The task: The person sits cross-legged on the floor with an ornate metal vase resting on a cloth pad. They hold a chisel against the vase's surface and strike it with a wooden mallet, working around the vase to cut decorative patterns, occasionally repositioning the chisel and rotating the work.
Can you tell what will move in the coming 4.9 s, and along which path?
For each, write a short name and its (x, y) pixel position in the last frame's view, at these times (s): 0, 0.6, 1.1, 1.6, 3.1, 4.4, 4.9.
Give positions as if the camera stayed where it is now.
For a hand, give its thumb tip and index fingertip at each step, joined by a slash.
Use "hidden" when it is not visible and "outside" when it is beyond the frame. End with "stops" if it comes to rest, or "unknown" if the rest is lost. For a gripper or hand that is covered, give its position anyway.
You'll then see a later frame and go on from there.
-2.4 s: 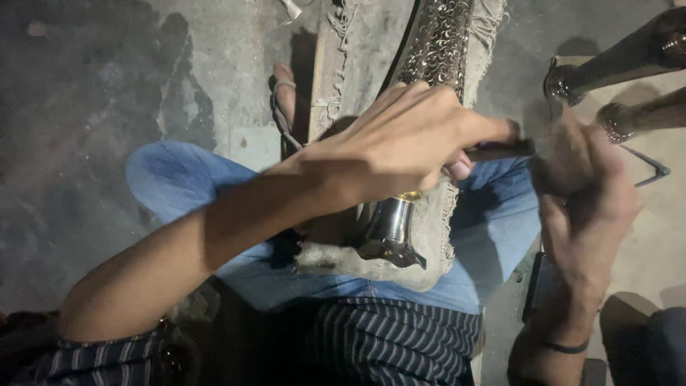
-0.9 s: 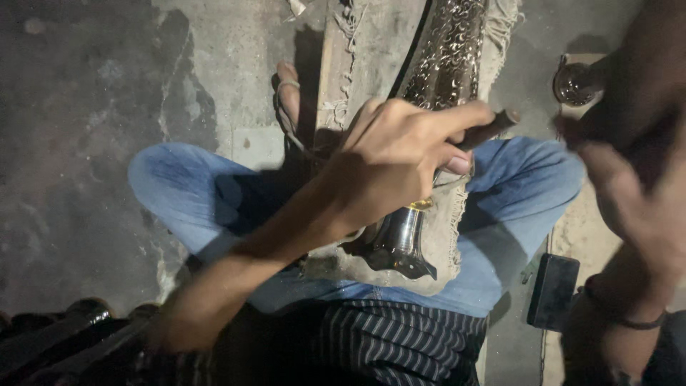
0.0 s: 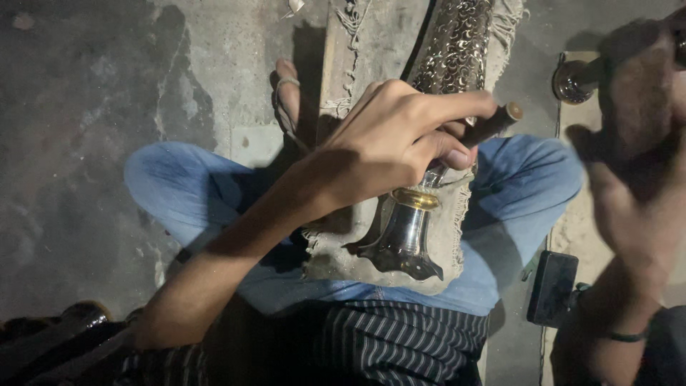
metal chisel: (477, 133) (482, 144) (471, 141) (419, 135) (494, 164) (445, 134) (454, 146)
wooden mallet stick: (638, 107) (583, 102) (588, 60) (541, 25) (636, 186) (618, 140) (549, 105)
left hand: (442, 132)/(489, 98) (481, 160)/(489, 131) (442, 146)/(477, 120) (422, 148)/(417, 127) (472, 186)/(519, 138) (444, 153)/(457, 124) (443, 148)/(457, 128)
right hand: (575, 152)/(633, 97) (569, 149)/(604, 77) (550, 126)/(552, 46) (533, 91)/(493, 19) (590, 201)/(618, 188) (541, 160)/(565, 154) (559, 143)/(557, 96)

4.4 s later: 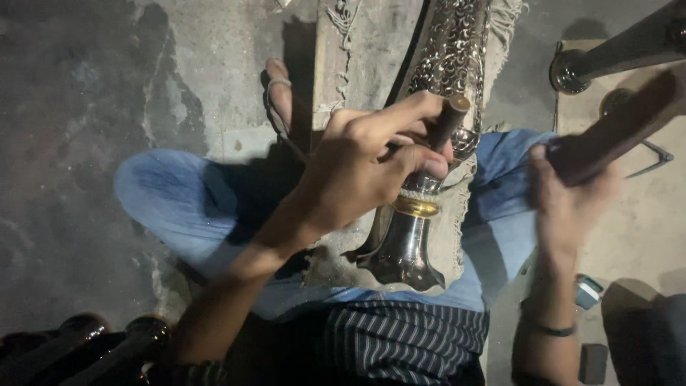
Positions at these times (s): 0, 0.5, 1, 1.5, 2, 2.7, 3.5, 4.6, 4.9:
metal chisel: (443, 133) (452, 144) (466, 167) (448, 140) (445, 146) (414, 138) (374, 136) (338, 159) (374, 153)
wooden mallet stick: (616, 131) (547, 97) (634, 144) (636, 128) (571, 96) (502, 63) (385, 76) (387, 292) (499, 203)
left hand: (443, 153)/(455, 123) (441, 146)/(455, 126) (447, 184)/(470, 161) (437, 148)/(462, 129) (434, 160)/(440, 168) (406, 135)/(420, 146) (386, 143)/(372, 127) (360, 165)/(341, 147) (396, 174)/(386, 142)
right hand: (539, 153)/(563, 146) (558, 136)/(555, 88) (584, 167)/(601, 135) (612, 144)/(603, 111) (577, 105)/(558, 63) (509, 70)/(461, 32) (466, 49)/(403, 18) (426, 289)/(422, 250) (458, 223)/(482, 198)

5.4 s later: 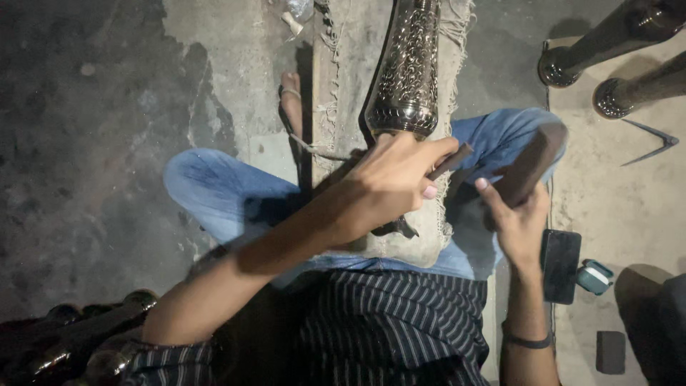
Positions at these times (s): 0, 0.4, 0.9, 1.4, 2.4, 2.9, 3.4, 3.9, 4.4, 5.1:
metal chisel: (442, 168) (448, 166) (450, 179) (450, 179) (457, 180) (440, 169) (414, 176) (404, 195) (338, 157) (434, 180)
wooden mallet stick: (525, 172) (510, 153) (524, 180) (524, 190) (529, 191) (509, 146) (518, 95) (499, 90) (547, 108) (533, 141)
left hand: (441, 184)/(466, 137) (430, 177)/(448, 159) (427, 189)/(442, 176) (437, 192)/(458, 170) (438, 186)/(471, 167) (428, 182)/(452, 140) (412, 197)/(413, 171) (407, 208)/(399, 191) (358, 167)/(352, 162) (434, 199)/(444, 169)
right hand: (476, 180)/(494, 174) (486, 183)/(504, 146) (477, 194)/(510, 152) (479, 203)/(516, 169) (495, 196)/(532, 151) (510, 171)/(514, 121) (516, 149)/(490, 104) (511, 130)/(502, 66) (509, 143)/(533, 105) (486, 159)/(508, 150)

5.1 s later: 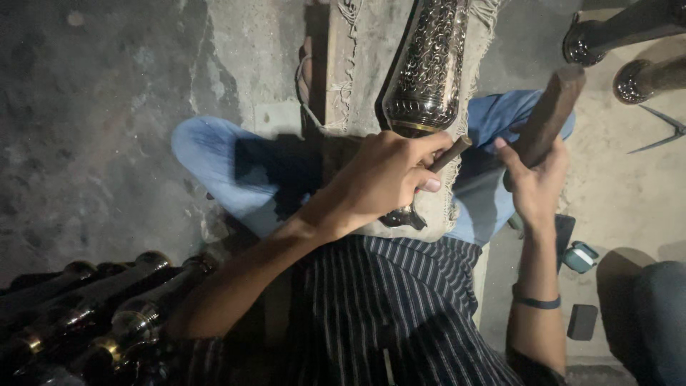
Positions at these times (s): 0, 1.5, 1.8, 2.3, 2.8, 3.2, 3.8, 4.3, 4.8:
metal chisel: (442, 161) (454, 161) (454, 164) (456, 166) (431, 160) (405, 167) (353, 143) (411, 146) (441, 159)
wooden mallet stick: (544, 123) (520, 176) (545, 157) (580, 143) (506, 135) (460, 113) (427, 188) (462, 205) (521, 152)
left hand: (440, 180)/(453, 150) (451, 173)/(480, 145) (448, 180)/(471, 144) (447, 175)/(476, 142) (426, 175)/(434, 150) (406, 172)/(405, 162) (364, 146)/(358, 142) (415, 164)/(413, 143) (440, 176)/(454, 144)
right hand: (495, 138)/(518, 130) (488, 198)/(519, 159) (494, 180)/(535, 144) (505, 172)/(554, 123) (532, 156)/(525, 111) (531, 121)/(495, 71) (429, 236)/(438, 189) (432, 234)/(445, 213) (479, 154)/(498, 147)

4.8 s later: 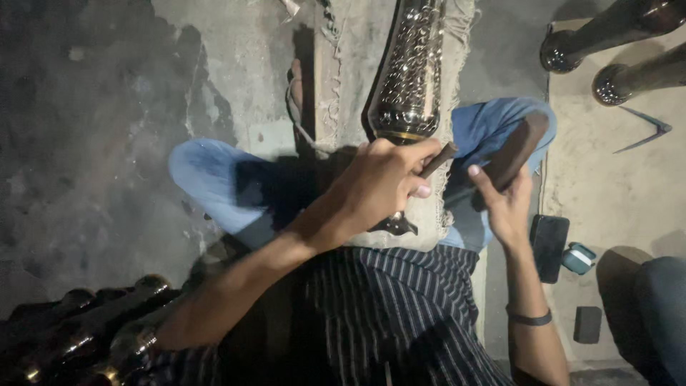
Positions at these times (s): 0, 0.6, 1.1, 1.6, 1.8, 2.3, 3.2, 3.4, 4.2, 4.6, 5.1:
metal chisel: (431, 167) (440, 170) (443, 178) (446, 172) (449, 176) (445, 173) (410, 166) (400, 170) (369, 181) (399, 167) (418, 168)
wooden mallet stick: (510, 158) (493, 158) (539, 168) (550, 163) (505, 167) (552, 164) (472, 86) (457, 57) (471, 123) (514, 156) (527, 103)
left hand: (431, 184)/(443, 152) (434, 182)/(452, 152) (434, 193)/(455, 158) (439, 185)/(462, 150) (439, 184)/(466, 155) (438, 179)/(460, 153) (411, 175)/(408, 155) (403, 178)/(398, 168) (385, 185)/(382, 182) (406, 183)/(400, 169) (415, 178)/(423, 154)
right hand: (469, 161)/(488, 153) (480, 190)/(484, 140) (487, 190)/(534, 144) (502, 175)/(546, 131) (480, 190)/(498, 148) (508, 181)/(556, 134) (498, 130)/(477, 86) (475, 104)/(460, 33) (502, 150)/(478, 81) (473, 150)/(489, 139) (509, 136)/(536, 88)

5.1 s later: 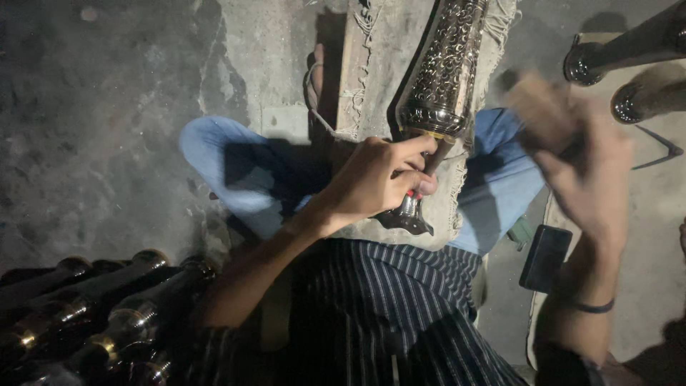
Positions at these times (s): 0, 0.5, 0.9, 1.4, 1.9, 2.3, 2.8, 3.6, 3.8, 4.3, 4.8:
metal chisel: (431, 167) (443, 175) (448, 186) (447, 196) (439, 173) (456, 184) (453, 185) (425, 176) (412, 178) (394, 184) (428, 178)
wooden mallet stick: (547, 113) (524, 154) (524, 182) (580, 185) (545, 171) (545, 159) (518, 172) (509, 153) (490, 139) (465, 107) (520, 92)
left hand: (427, 177)/(437, 154) (438, 183)/(454, 159) (436, 200)/(459, 173) (434, 201)/(459, 180) (435, 194)/(451, 152) (447, 200)/(473, 166) (443, 201)/(467, 175) (422, 189)/(416, 192) (412, 187)/(411, 192) (404, 194)/(408, 198) (422, 187)/(424, 173)
right hand: (525, 145)/(558, 99) (505, 177)/(527, 125) (506, 200)/(523, 176) (517, 195)/(563, 172) (497, 164)/(515, 160) (510, 183)/(532, 154) (522, 200)/(543, 171) (541, 176)/(534, 126) (532, 146)/(495, 109) (521, 127)/(463, 83) (523, 133)/(533, 62)

